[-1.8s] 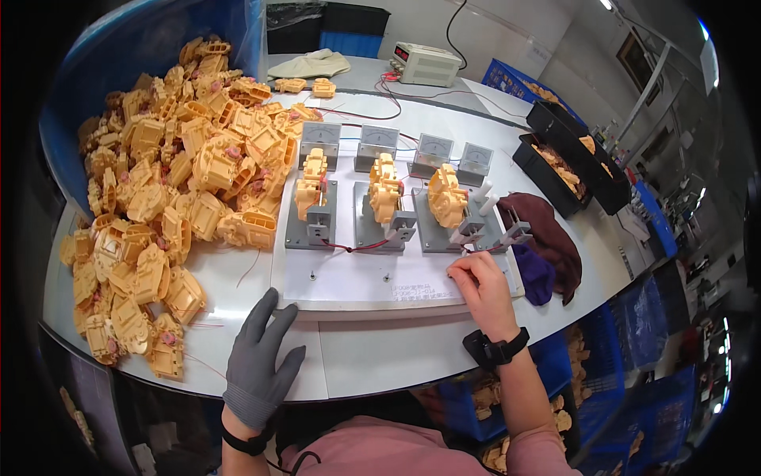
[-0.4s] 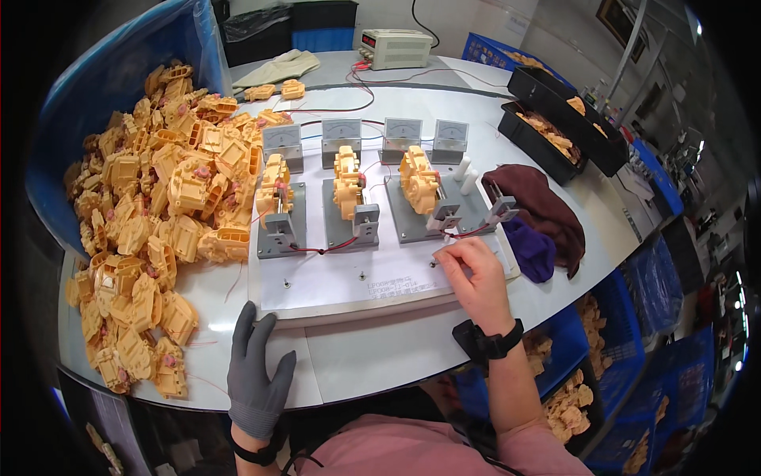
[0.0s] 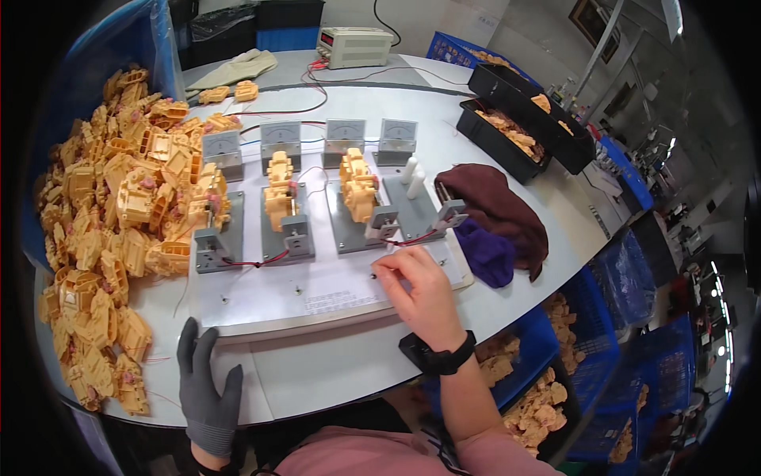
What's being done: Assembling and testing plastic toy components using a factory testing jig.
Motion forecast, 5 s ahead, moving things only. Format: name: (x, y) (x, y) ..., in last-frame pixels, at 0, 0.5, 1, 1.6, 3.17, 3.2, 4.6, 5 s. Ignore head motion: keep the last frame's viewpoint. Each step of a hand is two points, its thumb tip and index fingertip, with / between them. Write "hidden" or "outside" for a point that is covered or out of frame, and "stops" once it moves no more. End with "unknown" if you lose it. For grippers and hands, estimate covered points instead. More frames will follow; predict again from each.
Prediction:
right hand: (384, 272)/(382, 265) (380, 276)/(379, 268) (380, 276)/(380, 267) (378, 279)/(380, 269) (306, 294)/(307, 288) (304, 293)/(306, 287) (286, 289)/(289, 289) unknown

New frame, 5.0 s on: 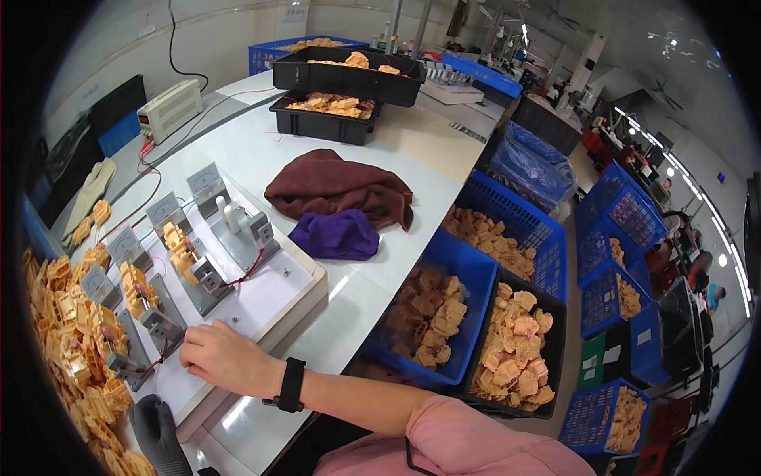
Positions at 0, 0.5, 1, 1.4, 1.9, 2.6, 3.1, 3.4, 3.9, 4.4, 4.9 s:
left hand: (157, 406)/(152, 400) (159, 407)/(153, 399) (160, 407)/(154, 400) (161, 408)/(156, 402) (168, 410)/(161, 404) (172, 410)/(162, 404) stops

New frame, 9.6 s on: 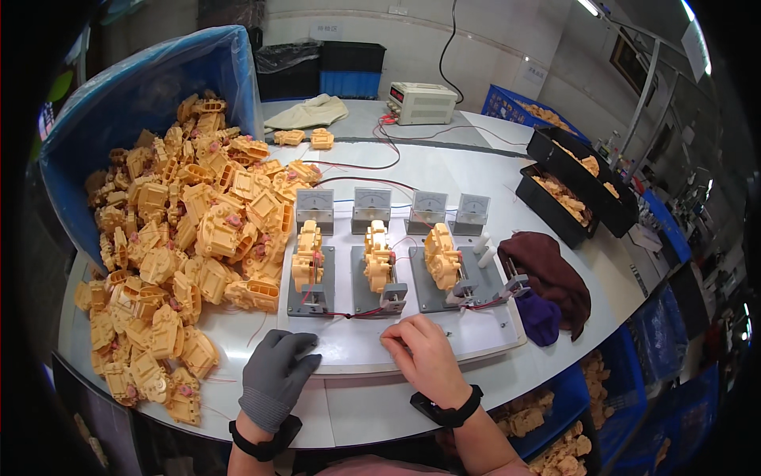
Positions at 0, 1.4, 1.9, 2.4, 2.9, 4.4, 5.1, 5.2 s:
left hand: (317, 360)/(310, 341) (313, 358)/(310, 340) (312, 359)/(309, 342) (310, 346)/(307, 337) (307, 340)/(304, 336) (307, 348)/(305, 342) stops
right hand: (387, 343)/(390, 338) (386, 342)/(386, 336) (455, 334)/(456, 326) (464, 322)/(460, 322) (466, 322)/(461, 323) (321, 324)/(320, 292) (327, 328)/(325, 297) (326, 329)/(323, 298)

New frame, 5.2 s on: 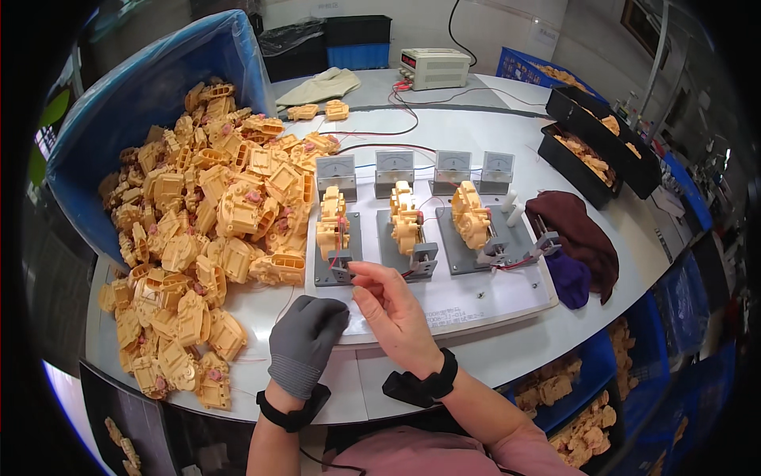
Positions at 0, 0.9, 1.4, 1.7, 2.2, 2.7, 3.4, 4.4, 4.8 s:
yellow plastic toy gearbox: (332, 223) (332, 223) (332, 223) (326, 215) (130, 287) hidden hidden hidden hidden
left hand: (343, 316)/(340, 310) (339, 311)/(337, 298) (303, 254)/(298, 235) (364, 221)/(332, 199) (122, 281)/(109, 254) (114, 374)/(106, 358) (375, 342)/(363, 325) (310, 341)/(299, 317) (322, 339)/(302, 313)
right hand: (356, 297)/(352, 265) (356, 292)/(354, 262) (355, 293)/(352, 260) (347, 297)/(339, 275) (359, 295)/(354, 254) (363, 308)/(360, 271) (408, 309)/(414, 303) (482, 300)/(490, 292) (548, 288)/(549, 272)

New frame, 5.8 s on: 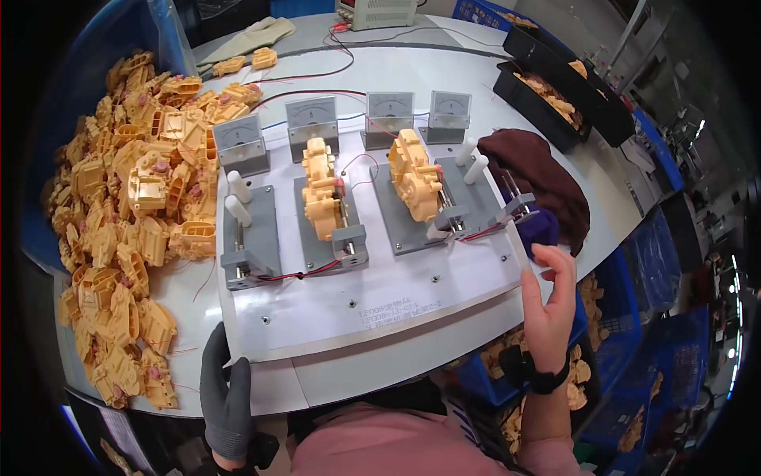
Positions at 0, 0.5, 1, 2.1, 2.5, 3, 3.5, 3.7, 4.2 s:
left hand: (239, 365)/(222, 324) (231, 358)/(221, 329) (231, 359)/(220, 327) (254, 368)/(235, 327) (274, 367)/(244, 320) stops
right hand: (528, 275)/(538, 249) (359, 312)/(357, 303) (362, 317)/(354, 304) (365, 313)/(362, 300) (389, 305)/(386, 295) (393, 300)/(394, 293) (388, 302)/(389, 292) stops

